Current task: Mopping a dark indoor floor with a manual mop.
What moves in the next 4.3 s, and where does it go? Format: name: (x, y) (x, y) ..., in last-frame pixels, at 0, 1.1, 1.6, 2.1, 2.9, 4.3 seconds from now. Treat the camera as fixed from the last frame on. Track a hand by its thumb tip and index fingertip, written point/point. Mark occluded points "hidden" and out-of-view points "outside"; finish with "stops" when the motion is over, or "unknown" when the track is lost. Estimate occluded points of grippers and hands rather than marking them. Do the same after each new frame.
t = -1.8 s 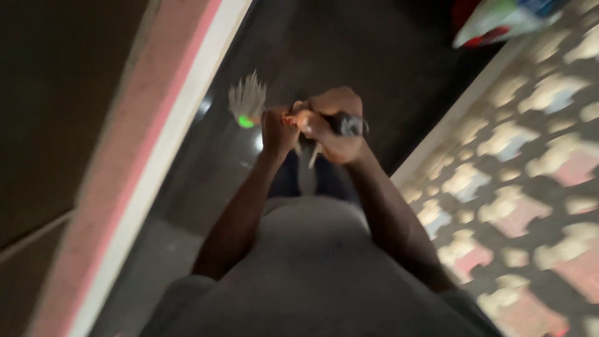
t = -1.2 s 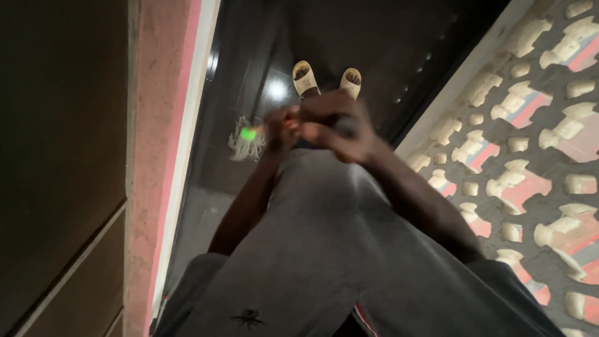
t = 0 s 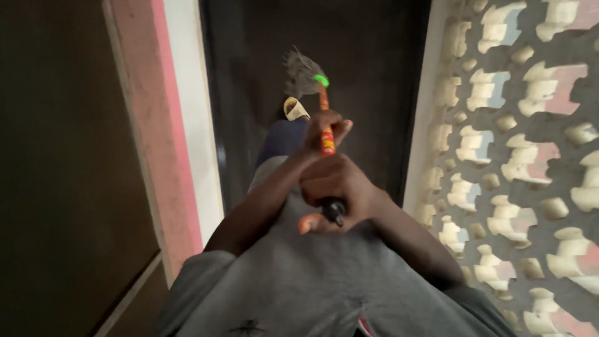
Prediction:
string mop with red patterned handle: (326, 114) outside outside outside outside outside
left hand: (349, 114)/(331, 123) outside outside outside outside (399, 37)/(384, 29)
right hand: (302, 224)/(330, 203) outside outside outside outside outside/(412, 45)

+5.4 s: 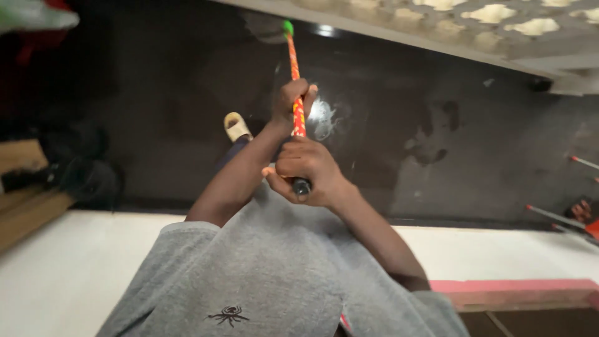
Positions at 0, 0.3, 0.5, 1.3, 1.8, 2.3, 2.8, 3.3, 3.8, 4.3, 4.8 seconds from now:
string mop with red patterned handle: (296, 75) (317, 70) (265, 69) (174, 52) (331, 102) (343, 114) (288, 96) (483, 84) (523, 75) (452, 77) (354, 104)
left hand: (313, 85)/(301, 96) (340, 100)/(324, 103) (303, 107)/(285, 111) (223, 94)/(206, 95) (323, 139)/(312, 128) (354, 152)/(347, 146) (306, 113)/(289, 114) (460, 117)/(446, 113) (479, 111)/(474, 106) (465, 111)/(442, 112) (357, 117)/(341, 120)
right hand: (268, 173)/(297, 184) (307, 157)/(333, 171) (285, 154)/(310, 173) (164, 145)/(198, 166) (265, 154)/(278, 169) (422, 190)/(405, 193) (339, 148)/(349, 160) (536, 144)/(527, 165) (540, 99)/(536, 122) (544, 130)/(516, 138) (409, 152)/(412, 162)

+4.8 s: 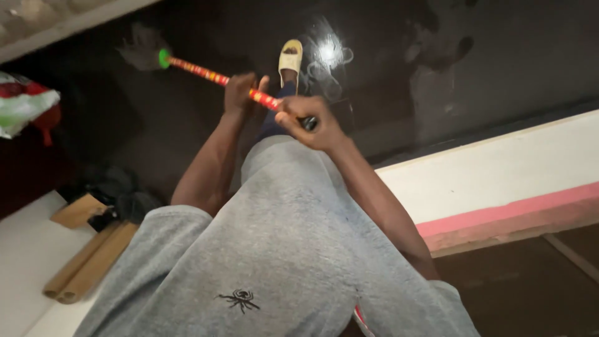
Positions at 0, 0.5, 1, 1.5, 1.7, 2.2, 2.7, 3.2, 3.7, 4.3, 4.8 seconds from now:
string mop with red patterned handle: (221, 80) (359, 97) (351, 124) (158, 172) (136, 183) (218, 171) (208, 185) (147, 185) (222, 181) (408, 161) (314, 186)
left hand: (266, 80)/(252, 91) (399, 102)/(379, 106) (396, 139)/(387, 136) (212, 160)/(207, 164) (188, 163)/(180, 173) (277, 168)/(264, 168) (276, 186)/(260, 185) (197, 171)/(191, 170) (272, 171)/(265, 169) (428, 173)/(405, 166) (363, 187)/(345, 188)
right hand: (280, 116)/(294, 124) (402, 185)/(407, 196) (443, 185)/(446, 178) (219, 186)/(222, 188) (181, 206)/(188, 212) (187, 278)/(211, 275) (223, 292)/(244, 286) (191, 209)/(196, 209) (261, 256)/(273, 244) (409, 246)/(419, 253) (416, 251)/(416, 252)

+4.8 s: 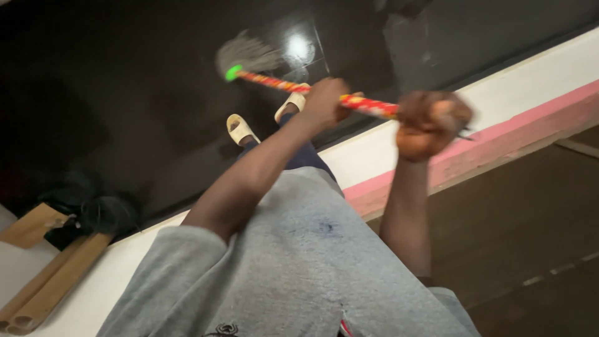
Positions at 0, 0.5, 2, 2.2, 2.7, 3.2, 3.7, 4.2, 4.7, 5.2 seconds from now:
string mop with red patterned handle: (301, 90) (156, 170) (271, 98) (218, 121) (293, 62) (398, 68) (375, 66) (320, 122) (312, 76) (213, 155)
left hand: (358, 98)/(338, 107) (208, 160)/(200, 161) (321, 108)/(310, 105) (265, 116)/(255, 122) (331, 84)/(314, 93) (382, 99)/(367, 98) (342, 118)/(330, 108) (296, 154)/(287, 150) (282, 97)/(286, 92) (199, 146)/(203, 133)
right hand: (437, 113)/(436, 123) (216, 184)/(220, 188) (377, 100)/(374, 109) (293, 119)/(297, 124) (350, 134)/(390, 127) (338, 155)/(363, 181) (334, 70)/(350, 119) (323, 120)/(316, 157) (217, 93)/(223, 125) (143, 112)/(127, 146)

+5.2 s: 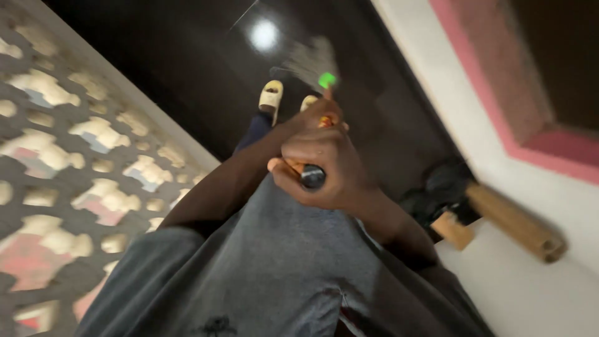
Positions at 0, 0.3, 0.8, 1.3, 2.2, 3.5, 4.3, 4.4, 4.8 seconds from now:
string mop with red patterned handle: (327, 105) (345, 118) (263, 28) (287, 99) (313, 205) (265, 220) (235, 155) (226, 135) (201, 134)
left hand: (336, 117)/(324, 116) (339, 126)/(335, 119) (263, 68)/(262, 65) (289, 117)/(278, 118) (316, 218)/(297, 207) (264, 239)/(259, 224) (256, 182)/(256, 177) (246, 161)/(248, 153) (224, 144)/(241, 134)
right hand: (271, 167)/(300, 174) (270, 130)/(289, 146) (224, 129)/(246, 143) (258, 189)/(278, 211) (287, 315)/(290, 308) (200, 301)/(208, 300) (269, 234)/(267, 229) (265, 203)/(261, 200) (212, 208)/(227, 216)

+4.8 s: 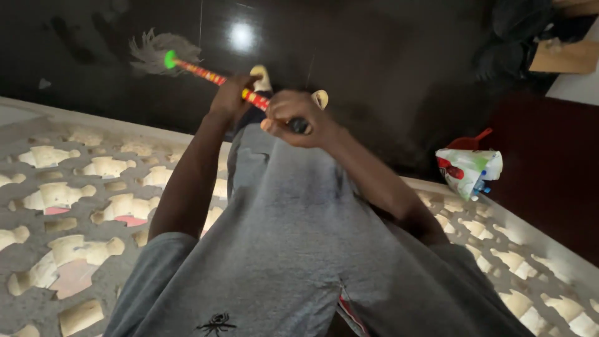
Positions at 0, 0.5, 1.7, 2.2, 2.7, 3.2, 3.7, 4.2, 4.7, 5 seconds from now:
string mop with red patterned handle: (218, 81) outside outside outside outside outside outside outside outside outside
left hand: (251, 98)/(260, 77) (364, 46)/(382, 29) outside outside outside outside outside outside outside outside
right hand: (266, 127)/(287, 129) (395, 41)/(388, 66) outside outside outside outside outside outside outside outside

